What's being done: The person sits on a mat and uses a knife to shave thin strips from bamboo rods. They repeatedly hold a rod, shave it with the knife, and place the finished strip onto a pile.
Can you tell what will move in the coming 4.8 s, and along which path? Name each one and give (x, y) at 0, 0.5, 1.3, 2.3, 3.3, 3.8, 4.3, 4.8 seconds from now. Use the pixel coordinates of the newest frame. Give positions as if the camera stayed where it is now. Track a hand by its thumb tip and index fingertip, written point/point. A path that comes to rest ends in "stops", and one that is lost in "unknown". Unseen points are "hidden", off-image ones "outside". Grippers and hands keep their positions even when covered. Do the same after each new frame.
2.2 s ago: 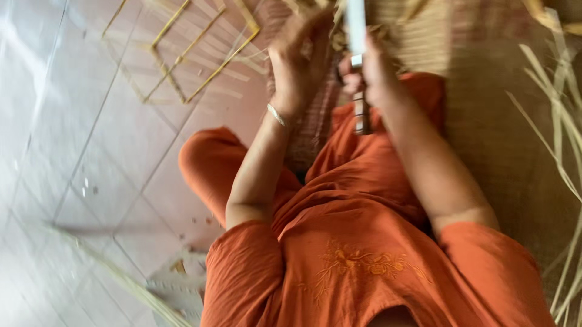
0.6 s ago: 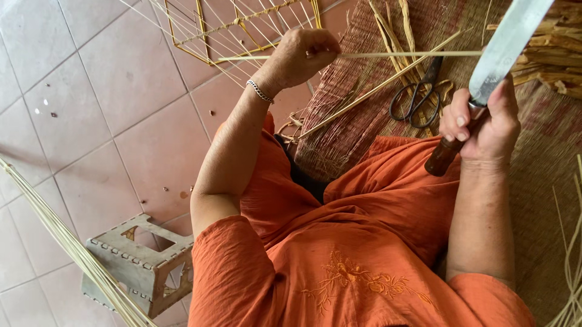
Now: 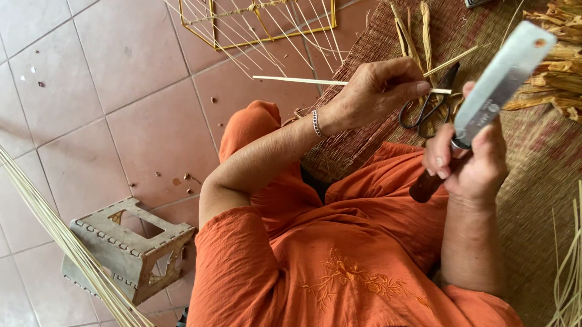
cleaver knife with wooden handle: (476, 116) (466, 126) (466, 130) (485, 121) (475, 114) (471, 107) (461, 86) (411, 87)
flat pale bamboo strip: (359, 84) (358, 82) (358, 81) (358, 89) (423, 105) (467, 98) (487, 79) (447, 28)
left hand: (422, 93)/(421, 90) (426, 106)/(425, 102) (429, 112)/(423, 109) (422, 109)/(412, 110) (415, 108)/(404, 113) (419, 89)/(422, 75) (444, 76)/(442, 49) (387, 103)/(398, 119)
right hand: (485, 128)/(459, 89) (483, 141)/(446, 105) (479, 143)/(446, 111) (496, 140)/(439, 112) (495, 127)/(442, 103) (488, 112)/(450, 99) (480, 89)/(445, 85) (409, 102)/(430, 65)

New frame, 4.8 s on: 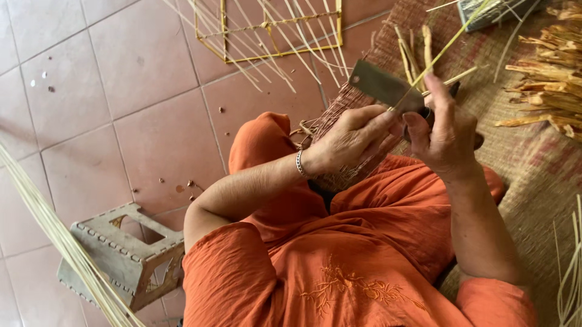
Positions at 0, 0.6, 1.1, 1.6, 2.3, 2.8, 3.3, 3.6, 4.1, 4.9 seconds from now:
cleaver knife with wooden handle: (411, 102) (451, 20) (520, 55) (504, 98) outside outside outside outside outside (472, 153)
flat pale bamboo strip: (446, 49) (391, 66) (370, 89) (406, 101) (450, 100) (456, 76) (491, 93) (560, 176) (511, 141) (369, 109)
thin bamboo sliver: hidden hidden hidden (418, 132) (489, 154) (543, 163) hidden hidden hidden hidden
left hand: (389, 117)/(399, 131) (315, 162)/(331, 176) (318, 183)/(335, 182) (353, 172)/(367, 169) (387, 166)/(395, 165) (387, 125)/(396, 123) (397, 113)/(411, 106) (387, 120)/(395, 119) (339, 89)/(349, 91) (427, 136)/(429, 130)
right hand: (409, 116)/(429, 82) (453, 28)/(473, 11) (512, 41)/(486, 42) (458, 102)/(455, 102) (565, 150)/(570, 141) outside outside outside outside (486, 171)/(451, 132)

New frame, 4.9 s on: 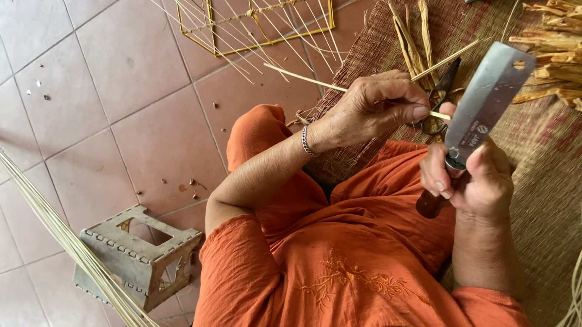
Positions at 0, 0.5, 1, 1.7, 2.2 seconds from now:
cleaver knife with wooden handle: (468, 132) (460, 138) (454, 137) (447, 131) (455, 129)
flat pale bamboo strip: (359, 93) (358, 90) (355, 91) (354, 104) (361, 113)
left hand: (421, 117)/(423, 111) (422, 123)/(413, 120) (422, 128)/(413, 124) (416, 127)/(417, 115) (420, 126)/(410, 125)
right hand: (484, 149)/(446, 111) (473, 156)/(439, 120) (469, 149)/(438, 119) (460, 143)/(428, 119) (471, 140)/(416, 123)

